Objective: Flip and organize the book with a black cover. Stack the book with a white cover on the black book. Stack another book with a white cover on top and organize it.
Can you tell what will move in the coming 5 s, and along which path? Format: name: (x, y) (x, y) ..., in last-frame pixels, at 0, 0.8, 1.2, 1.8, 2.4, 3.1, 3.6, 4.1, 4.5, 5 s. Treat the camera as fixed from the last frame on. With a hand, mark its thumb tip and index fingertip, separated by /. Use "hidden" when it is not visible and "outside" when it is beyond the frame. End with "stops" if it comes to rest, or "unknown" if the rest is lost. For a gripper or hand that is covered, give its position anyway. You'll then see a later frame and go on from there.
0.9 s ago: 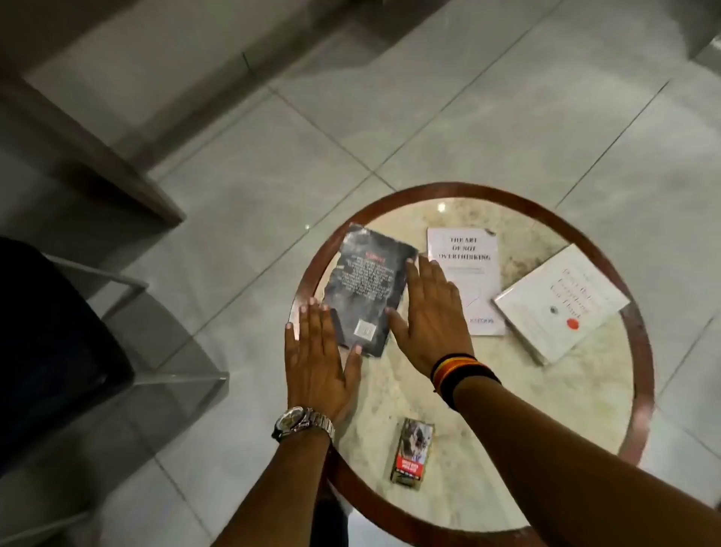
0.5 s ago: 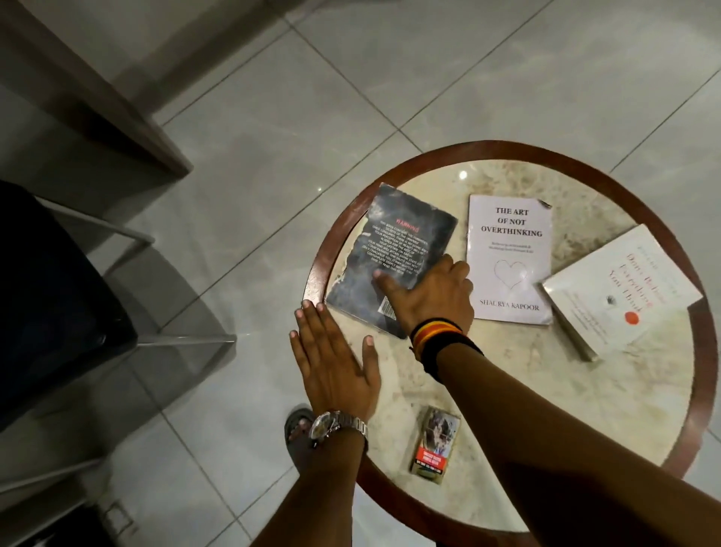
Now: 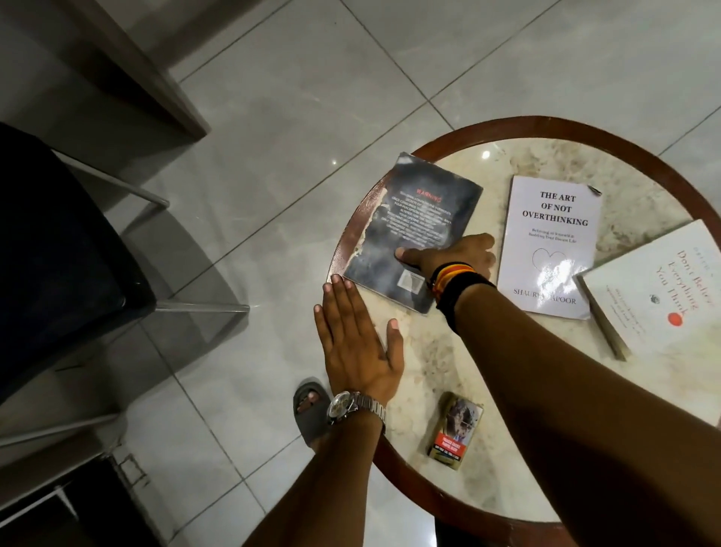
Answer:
black book (Lucifer Was Innocent): (413, 231) (429, 238) (427, 241) (427, 241) (427, 241) hidden hidden hidden hidden hidden
white book (The Art of Not Overthinking): (550, 246) (550, 246) (544, 242) (532, 242) (522, 228) (415, 238) (386, 238) stops
white book with red title (Don't Believe Everything You Think): (658, 289) (658, 289) (658, 289) (658, 289) (658, 289) (658, 289) (686, 282) (624, 241) (596, 240) (447, 231)
right hand: (397, 243)/(464, 240) (380, 248)/(406, 207) (522, 279)/(551, 262) (496, 295)/(562, 266) (534, 240)/(549, 247) (469, 255)/(476, 254) (650, 286)/(689, 291) (613, 278)/(713, 254) (595, 258)/(619, 265) (480, 255)/(474, 256)

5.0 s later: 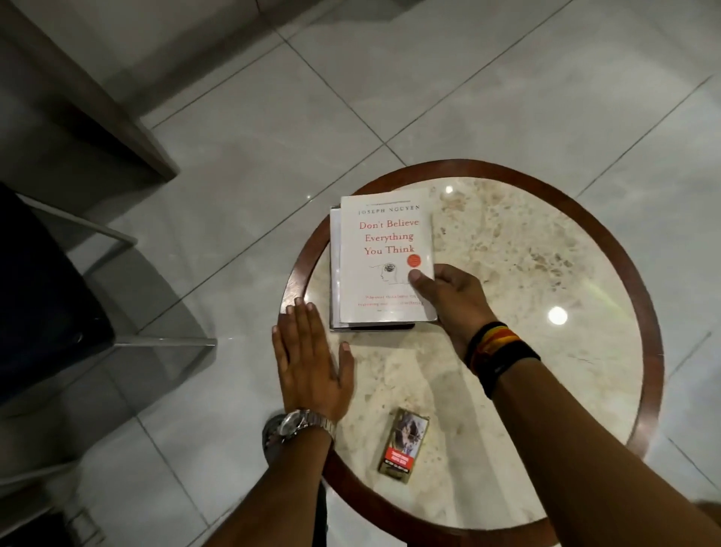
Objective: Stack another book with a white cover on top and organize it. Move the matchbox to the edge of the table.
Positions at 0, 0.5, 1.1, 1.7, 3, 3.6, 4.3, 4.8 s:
black book (Lucifer Was Innocent): hidden hidden hidden (447, 166) (549, 220) (536, 250) stops
white book (The Art of Not Overthinking): (336, 268) hidden hidden (432, 176) hidden hidden hidden hidden
white book with red title (Don't Believe Everything You Think): (388, 257) (372, 267) (370, 264) (444, 245) (567, 284) (581, 291) (572, 294) (572, 294)
small matchbox with red label: (403, 444) (403, 444) (403, 444) (403, 444) (403, 444) (405, 439) (408, 433) (355, 270)
left hand: (340, 342)/(305, 305) (342, 343)/(306, 305) (354, 267)/(327, 248) (421, 244)/(398, 216) (552, 276)/(510, 241) (492, 281)/(462, 250) (339, 360)/(318, 322) (333, 342)/(313, 304)
right hand: (412, 277)/(409, 278) (397, 275)/(405, 280) (399, 263)/(414, 267) (468, 258)/(483, 239) (604, 286)/(595, 286) (601, 305)/(619, 292) (387, 436)/(422, 438) (337, 274)/(369, 269)

